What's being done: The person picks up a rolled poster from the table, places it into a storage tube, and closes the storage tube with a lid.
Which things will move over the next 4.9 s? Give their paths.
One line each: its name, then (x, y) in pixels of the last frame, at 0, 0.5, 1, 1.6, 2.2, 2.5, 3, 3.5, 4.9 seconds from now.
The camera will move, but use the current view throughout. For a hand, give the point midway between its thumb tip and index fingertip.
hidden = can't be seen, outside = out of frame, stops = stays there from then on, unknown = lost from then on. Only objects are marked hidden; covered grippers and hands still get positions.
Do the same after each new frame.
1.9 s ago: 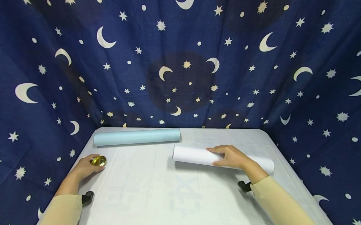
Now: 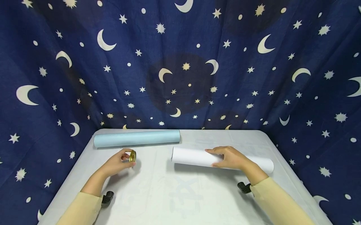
gold metal lid: (133, 156) (145, 155) (152, 153) (163, 154) (171, 154) (172, 155) stops
left hand: (139, 157) (151, 155) (159, 154) (169, 154) (178, 155) (179, 155) (180, 157) stops

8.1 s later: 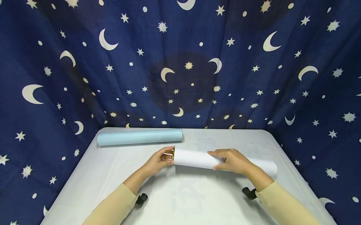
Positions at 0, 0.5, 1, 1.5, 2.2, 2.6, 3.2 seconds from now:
gold metal lid: (174, 154) (174, 154) (177, 153) (183, 149) (187, 141) (187, 138) (188, 139)
white storage tube: (224, 162) (225, 162) (228, 158) (232, 153) (233, 145) (232, 143) (232, 141)
left hand: (180, 155) (179, 155) (177, 154) (168, 154) (154, 153) (148, 153) (143, 155)
right hand: (217, 162) (217, 161) (222, 158) (225, 153) (226, 145) (226, 142) (224, 141)

